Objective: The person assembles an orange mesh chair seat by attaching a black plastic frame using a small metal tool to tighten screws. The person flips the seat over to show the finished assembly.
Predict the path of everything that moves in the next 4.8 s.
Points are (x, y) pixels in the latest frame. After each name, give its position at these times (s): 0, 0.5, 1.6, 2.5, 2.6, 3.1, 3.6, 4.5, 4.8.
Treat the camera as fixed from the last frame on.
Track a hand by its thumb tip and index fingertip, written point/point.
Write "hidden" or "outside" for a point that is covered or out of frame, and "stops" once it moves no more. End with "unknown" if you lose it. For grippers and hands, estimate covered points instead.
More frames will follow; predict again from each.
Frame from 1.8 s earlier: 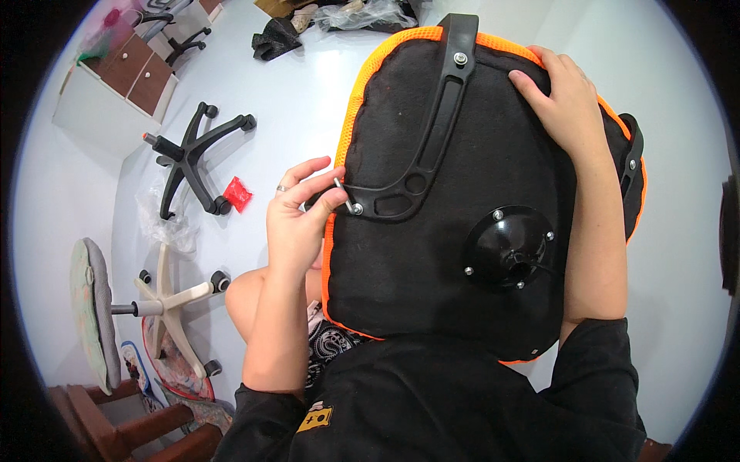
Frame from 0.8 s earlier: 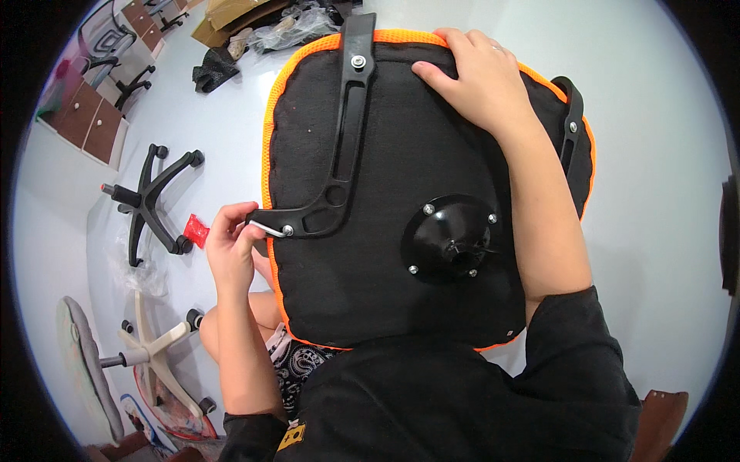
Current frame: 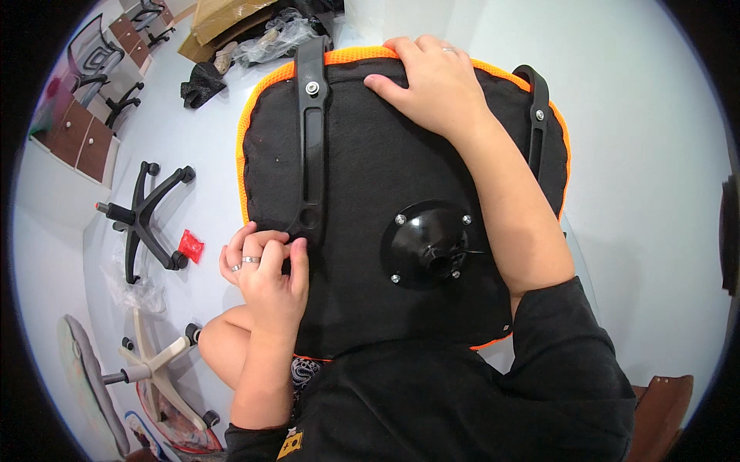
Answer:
small metal hex key: (268, 252) (275, 260) (263, 269) (261, 263) (252, 267) (249, 259) (259, 265) (270, 242) hidden
left hand: (299, 245)/(288, 254) (286, 251)/(241, 225) (259, 285)/(235, 230) (242, 276)/(241, 237) (240, 267)/(233, 240) (252, 251)/(235, 239) (253, 264)/(224, 255) (277, 255)/(268, 236) (275, 261)/(275, 238)

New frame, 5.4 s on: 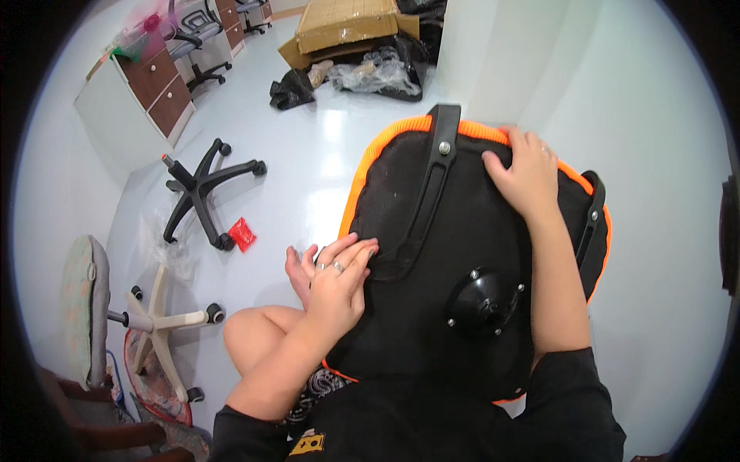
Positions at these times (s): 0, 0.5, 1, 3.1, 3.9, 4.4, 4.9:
orange chair seat with black armrests: (465, 254) (451, 261) (466, 260) (467, 262) (457, 252) (453, 244) (416, 57)
left hand: (358, 270)/(372, 251) (355, 297)/(373, 273) (392, 311)/(385, 288) (358, 289)/(354, 274) (306, 158)/(333, 166) (341, 168)/(337, 170) (161, 86)/(211, 40)
right hand: (488, 156)/(503, 133) (483, 150)/(498, 125) (494, 158)/(508, 139) (494, 148)/(506, 130) (490, 159)/(505, 117) (654, 204)/(617, 195) (706, 128)/(687, 95)

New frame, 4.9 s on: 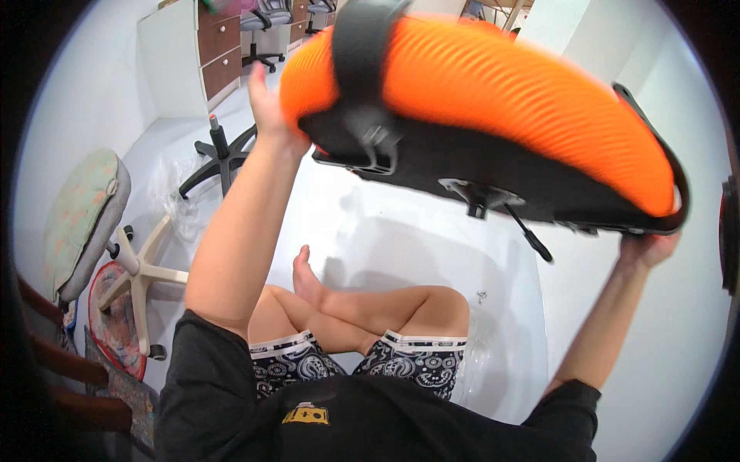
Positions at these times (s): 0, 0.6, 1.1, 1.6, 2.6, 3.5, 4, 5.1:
orange chair seat with black armrests: (480, 133) (403, 196) (353, 216) (349, 228) (360, 217) (353, 215) (362, 218) (362, 218)
left hand: (268, 58)/(324, 44) (283, 207)/(284, 189) (257, 206)/(257, 185) (262, 205)/(266, 197) (292, 206)/(291, 200) (266, 224)/(269, 221) (319, 245)/(309, 223) unknown
right hand: (678, 219)/(666, 193) (592, 250)/(578, 237) (449, 237)/(443, 233) (438, 230)/(436, 224) (432, 218)/(433, 211) (430, 208)/(429, 201) (373, 228)/(369, 215) (335, 242)/(328, 248)

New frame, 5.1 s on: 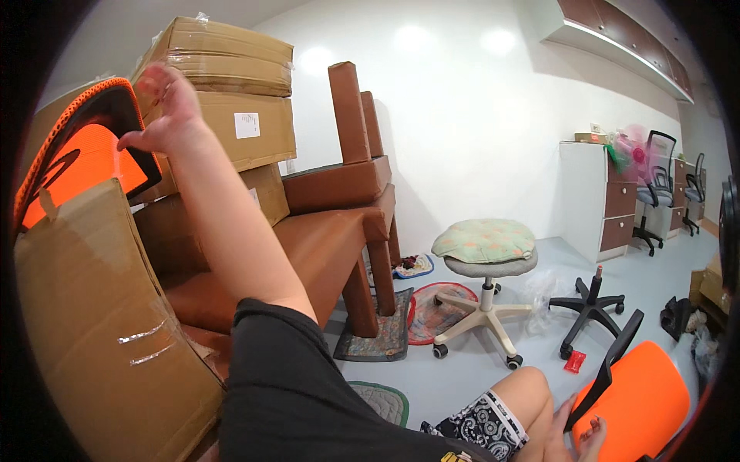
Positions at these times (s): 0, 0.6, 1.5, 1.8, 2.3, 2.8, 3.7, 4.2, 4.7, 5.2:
orange mesh backrest with black frame: (87, 156) (182, 5) (693, 348) (678, 356) (659, 381) (655, 386) (654, 394) (655, 391) (653, 385) (653, 385)
left hand: (112, 147)/(127, 100) (242, 3)/outside (660, 309)/(664, 282) (643, 320)/(649, 299) (631, 349)/(639, 328) (622, 352)/(629, 339) (620, 354)/(628, 340) (617, 363)/(625, 345) (606, 368)/(598, 364) (601, 371)/(598, 374)

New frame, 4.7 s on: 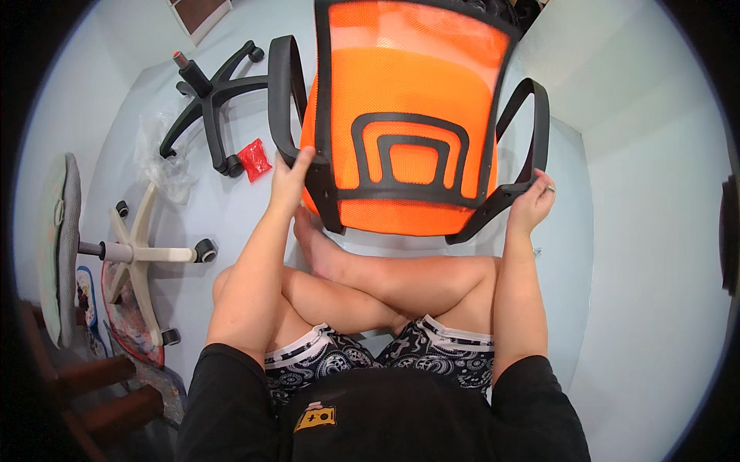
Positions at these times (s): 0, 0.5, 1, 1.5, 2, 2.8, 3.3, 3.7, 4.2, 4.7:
orange chair seat with black armrests: (402, 150) (396, 160) (398, 159) (404, 160) (395, 165) (375, 249) (377, 247) (365, 244) (369, 244) (366, 250)
small metal hex key: hidden (528, 179) hidden hidden hidden hidden hidden (512, 188) (440, 229) (436, 286)
orange mesh backrest with black frame: (410, 104) (410, 104) (405, 96) (408, 90) (402, 80) (370, 148) (364, 147) (350, 143) (356, 133) (369, 136)
left hand: (301, 146)/(285, 143) (298, 154)/(299, 149) (305, 160)/(303, 153) (309, 147)/(312, 150) (261, 156)/(268, 148) (231, 232)/(243, 220) (230, 225)/(247, 214) (210, 191)/(256, 189) (226, 173)/(263, 168) (188, 195)/(249, 165)
right hand: (542, 173)/(532, 168) (517, 171)/(509, 170) (552, 186)/(541, 177) (539, 177)/(528, 170) (558, 183)/(542, 168) (576, 226)/(555, 212) (580, 218)/(559, 200) (483, 167)/(477, 131) (422, 224)/(414, 203) (406, 277)/(403, 256)

